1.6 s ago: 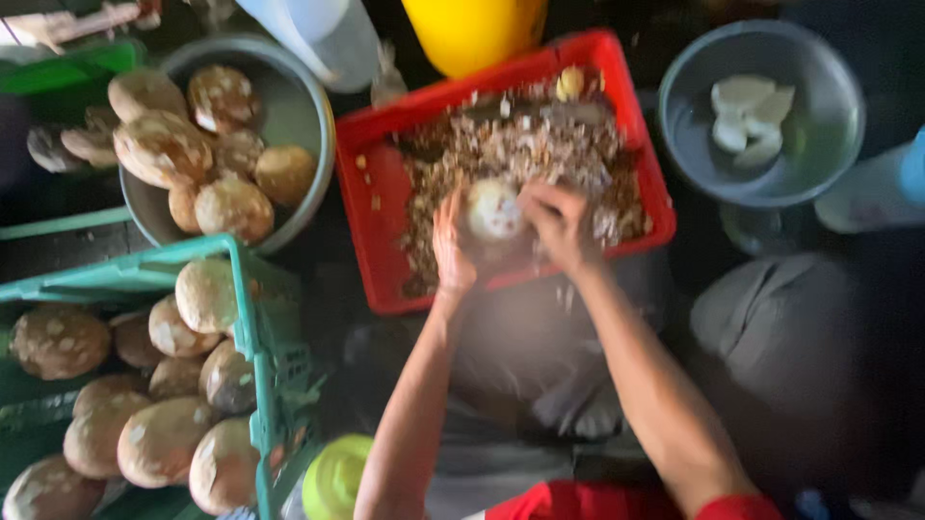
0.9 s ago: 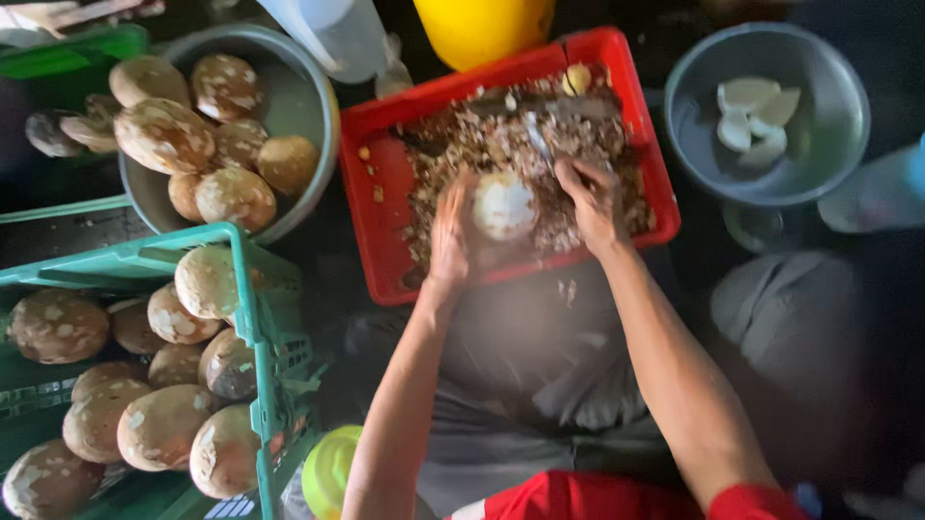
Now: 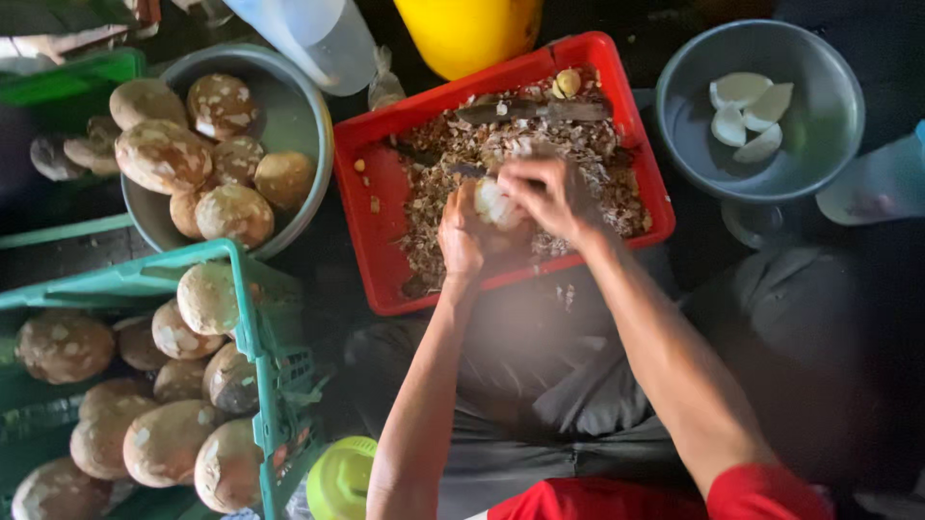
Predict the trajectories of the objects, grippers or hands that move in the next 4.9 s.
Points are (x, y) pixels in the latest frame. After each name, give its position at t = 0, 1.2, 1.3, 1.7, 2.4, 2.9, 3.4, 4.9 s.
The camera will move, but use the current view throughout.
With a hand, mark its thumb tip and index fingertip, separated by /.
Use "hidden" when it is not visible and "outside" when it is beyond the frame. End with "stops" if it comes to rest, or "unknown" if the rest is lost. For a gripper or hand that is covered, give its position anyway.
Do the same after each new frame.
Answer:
small metal scraper knife: (474, 170) (504, 156) (510, 156) (501, 156) (480, 171) (510, 165) hidden hidden
left hand: (484, 206)/(473, 180) (483, 211)/(474, 172) (484, 213)/(475, 177) (483, 206)/(478, 179) (499, 226)/(487, 171) (491, 220)/(484, 177) (506, 223)/(485, 184) (522, 216)/(480, 175)
right hand: (498, 188)/(498, 187) (516, 177)/(514, 173) (522, 179)/(520, 174) (528, 183)/(530, 173) (511, 186)/(510, 183) (523, 184)/(524, 184) (510, 186)/(513, 175) (504, 199)/(505, 188)

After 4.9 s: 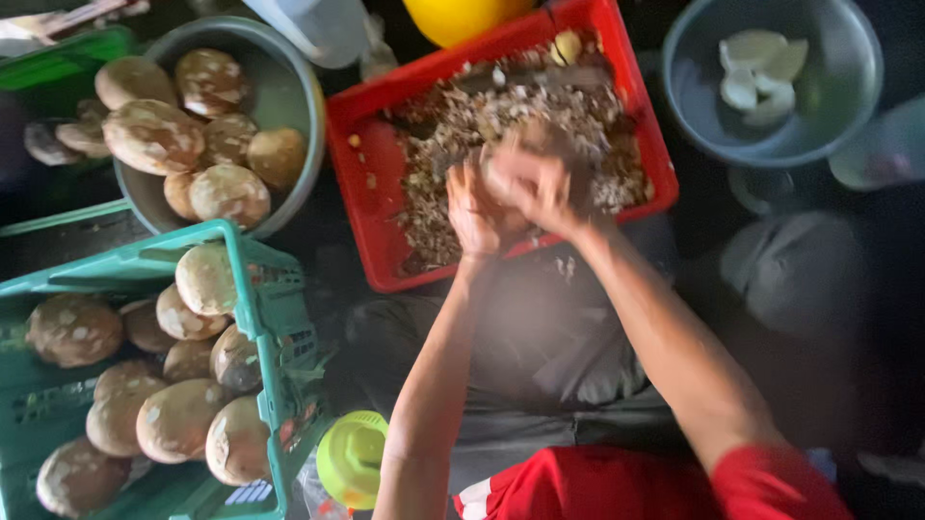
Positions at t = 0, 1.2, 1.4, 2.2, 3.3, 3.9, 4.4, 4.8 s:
small metal scraper knife: hidden (522, 139) (524, 130) (497, 133) (512, 145) (483, 170) (482, 162) (481, 156)
left hand: (522, 190)/(479, 148) (528, 218)/(494, 147) (484, 198)/(479, 146) (503, 191)/(471, 150) (533, 192)/(481, 136) (532, 209)/(488, 151) (532, 207)/(486, 161) (530, 199)/(494, 164)
right hand: (503, 172)/(504, 161) (537, 156)/(532, 158) (536, 148)/(530, 150) (510, 158)/(506, 154) (527, 166)/(526, 159) (518, 182)/(519, 172) (506, 160)/(503, 155) (511, 167)/(508, 154)

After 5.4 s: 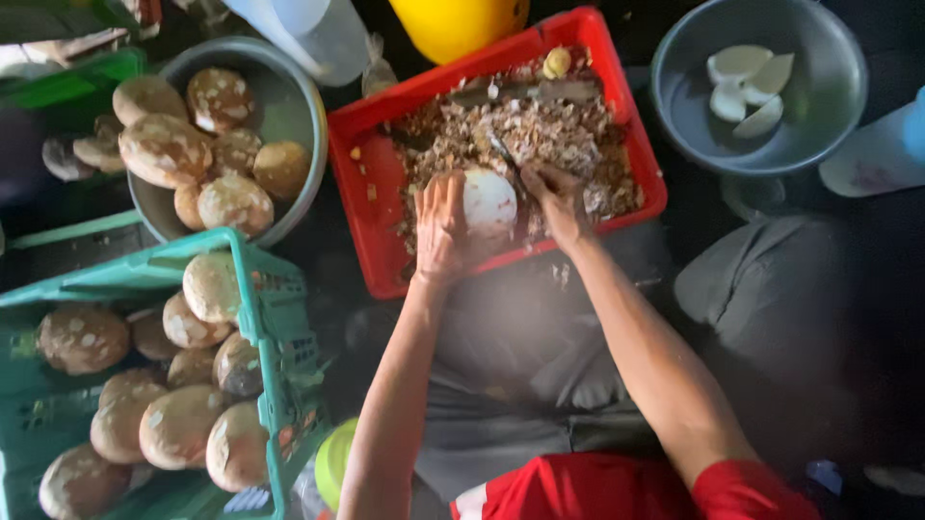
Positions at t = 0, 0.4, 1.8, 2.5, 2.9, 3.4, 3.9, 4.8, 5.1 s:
peeled white coconut: (487, 205) (488, 198) (503, 201) (488, 206) (497, 222) (497, 222) (497, 222) (499, 197) (511, 196)
small metal scraper knife: (506, 155) (477, 158) (538, 187) stops
long kitchen knife: (528, 92) (528, 92) (527, 85) (520, 217) (531, 224) (528, 230) (536, 243) (515, 224) (522, 223)
left hand: (504, 230)/(465, 175) (510, 214)/(464, 169) (529, 232)/(477, 167) (468, 217)/(417, 160) (546, 107)/(530, 43) (566, 133)/(555, 76) (577, 150)/(559, 73) (515, 210)/(462, 179) (516, 209)/(470, 179)
right hand: (527, 170)/(526, 172) (492, 180)/(493, 178) (566, 127)/(569, 128) (554, 258)/(552, 219) (557, 257)/(557, 220) (558, 268)/(558, 228) (557, 271)/(554, 235) (557, 266)/(553, 234) (571, 264)/(566, 233)

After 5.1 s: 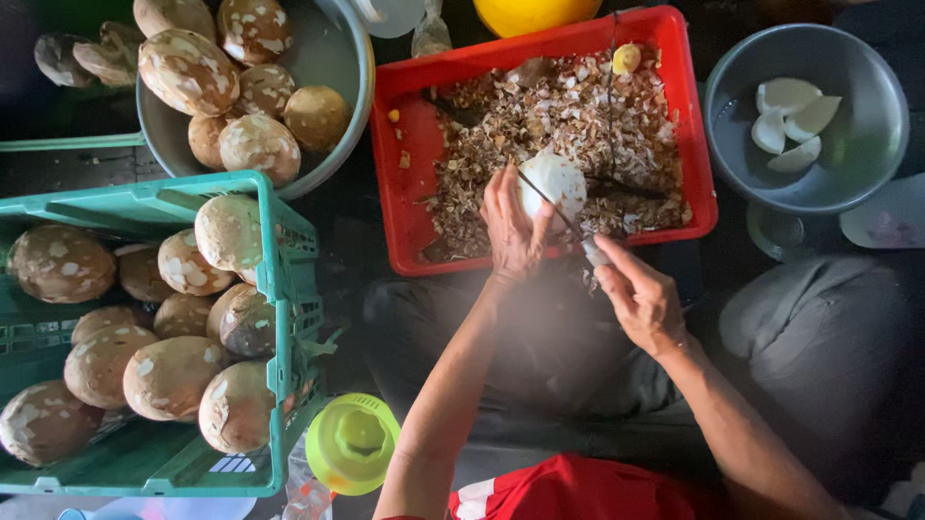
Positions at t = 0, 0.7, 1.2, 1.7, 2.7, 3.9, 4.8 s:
peeled white coconut: (549, 189) (539, 195) (538, 197) (529, 200) (527, 193) (510, 196) (555, 187)
long kitchen knife: (567, 220) (581, 192) (589, 196) (560, 217) (552, 236) (602, 152) hidden
left hand: (549, 204)/(507, 165) (563, 223)/(510, 155) (562, 224)/(500, 161) (505, 215)/(491, 149) (538, 167)/(474, 131) (492, 195)/(475, 177) (467, 201)/(468, 175)
right hand: (603, 270)/(603, 237) (621, 259)/(618, 228) (622, 270)/(628, 232) (593, 281)/(599, 240) (576, 283)/(580, 243) (638, 198)/(634, 171) (613, 176)/(610, 152)

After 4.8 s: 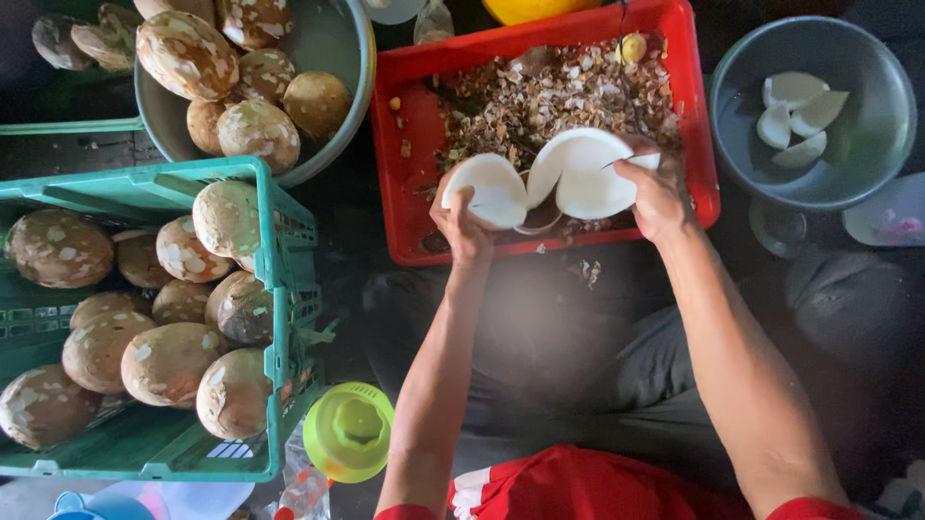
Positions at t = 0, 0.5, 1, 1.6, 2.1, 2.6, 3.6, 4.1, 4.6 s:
peeled white coconut: (556, 179) (569, 186) (562, 197) (517, 186) (551, 180) (569, 181) (792, 109) stops
round brown coconut: (317, 103) (317, 103) (317, 103) (317, 103) (317, 103) (317, 103) (322, 105) (311, 30) (392, 77)
left hand: (467, 191)/(469, 165) (491, 197)/(497, 143) (552, 180)/(553, 160) (490, 167)/(496, 161) (528, 172)/(523, 167) (538, 167)/(533, 142) (333, 142)/(342, 85) (329, 38)/(270, 5) (351, 57)/(370, 45)
right hand: (616, 168)/(613, 144) (626, 164)/(629, 140) (575, 174)/(563, 158) (819, 78)/(782, 77) (581, 215)/(570, 170) (628, 168)/(605, 148) (861, 93)/(844, 63) (789, 62)/(775, 63) (659, 146)/(652, 131)

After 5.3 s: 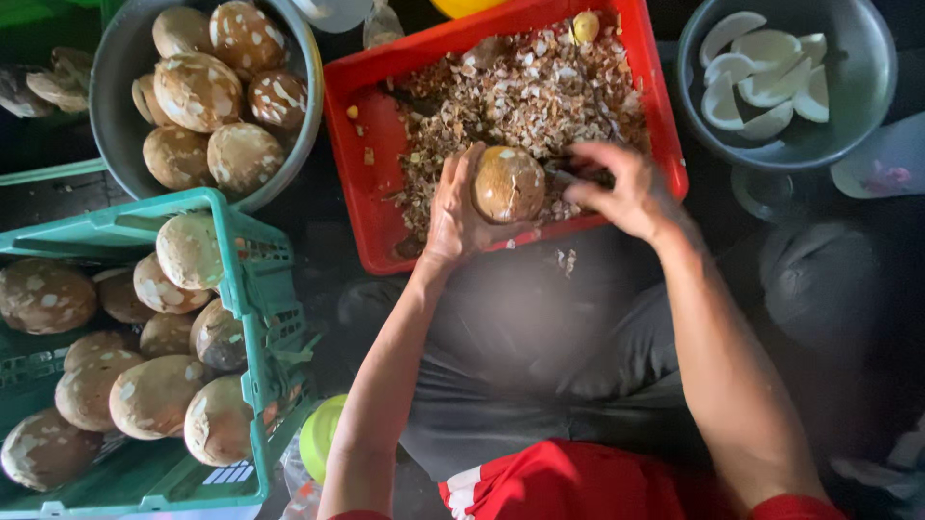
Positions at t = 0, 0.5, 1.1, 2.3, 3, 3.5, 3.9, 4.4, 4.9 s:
long kitchen knife: (561, 175) (544, 165) (516, 185) (498, 191) (501, 192) (536, 134) (548, 141) (498, 217) (506, 213)
round brown coconut: (507, 185) (478, 197) (485, 191) (484, 186) (485, 186) (474, 208) (485, 194) stops
left hand: (533, 230)/(476, 142) (501, 224)/(456, 155) (513, 212)/(467, 154) (514, 221)/(471, 154) (520, 214)/(473, 155) (509, 246)/(468, 160) (517, 234)/(467, 151) (516, 222)/(463, 154) (528, 217)/(463, 157)
right hand: (567, 192)/(571, 150) (570, 193)/(575, 167) (548, 215)/(568, 200) (536, 211)/(551, 197) (539, 204)/(555, 186) (580, 165)/(593, 161) (583, 169)/(588, 177) (540, 229)/(554, 215) (546, 225)/(560, 211)

